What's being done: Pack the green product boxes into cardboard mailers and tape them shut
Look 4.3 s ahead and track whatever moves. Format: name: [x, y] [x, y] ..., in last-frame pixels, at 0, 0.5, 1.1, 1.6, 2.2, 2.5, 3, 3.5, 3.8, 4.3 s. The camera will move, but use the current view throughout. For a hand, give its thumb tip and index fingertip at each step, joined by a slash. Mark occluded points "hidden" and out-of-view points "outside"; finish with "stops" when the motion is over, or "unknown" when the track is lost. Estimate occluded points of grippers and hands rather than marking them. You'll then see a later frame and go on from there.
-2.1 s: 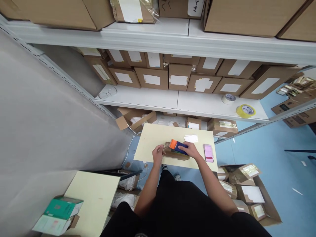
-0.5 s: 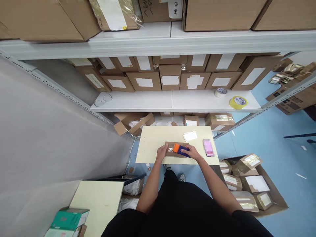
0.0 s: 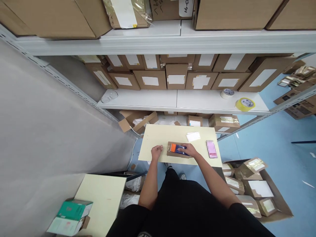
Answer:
small brown cardboard mailer: [179, 150] [179, 150] [179, 150] [179, 149] [179, 149] [174, 147] [159, 145] [171, 150] [171, 149] [157, 143]
orange and blue tape dispenser: [178, 149] [177, 148] [177, 148] [206, 151] [198, 152] [194, 150] [160, 144] [171, 148] [188, 161] [157, 143]
right hand: [179, 148]/[182, 150] [177, 147]/[180, 148] [176, 149]/[180, 148] [205, 152]/[212, 154] [197, 151]/[203, 153] [194, 149]/[200, 153] [160, 144]/[167, 146] [171, 148]/[178, 152] [188, 160]/[194, 166] [159, 143]/[164, 145]

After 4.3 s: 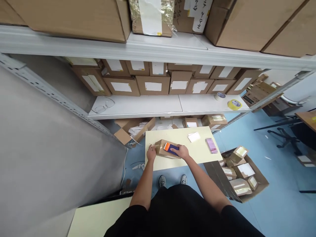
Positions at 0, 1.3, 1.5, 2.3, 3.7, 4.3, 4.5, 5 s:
small brown cardboard mailer: [167, 149] [177, 149] [171, 148] [171, 148] [183, 140] stops
orange and blue tape dispenser: [171, 149] [192, 152] [177, 148] [191, 153] [198, 151] stops
left hand: [156, 144]/[157, 144] [167, 143]/[166, 145] [164, 140]/[164, 141] [167, 143]/[164, 141] [178, 148]/[174, 142] [185, 152]/[183, 142] [184, 153]/[183, 143] [188, 143]/[186, 138]
right hand: [172, 148]/[176, 150] [192, 151]/[197, 155] [177, 148]/[183, 150] [190, 153]/[195, 155] [188, 149]/[191, 143] [195, 136]/[198, 134] [195, 137]/[197, 134] [202, 133]/[201, 133]

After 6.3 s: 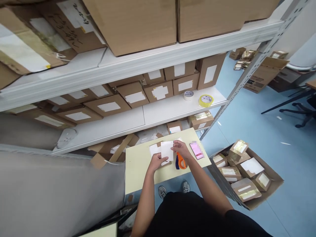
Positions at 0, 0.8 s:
white shipping label: [167, 151] [155, 150]
left hand: [169, 156]/[168, 155] [161, 157]/[157, 152]
right hand: [172, 148]/[172, 144] [166, 158]/[166, 160]

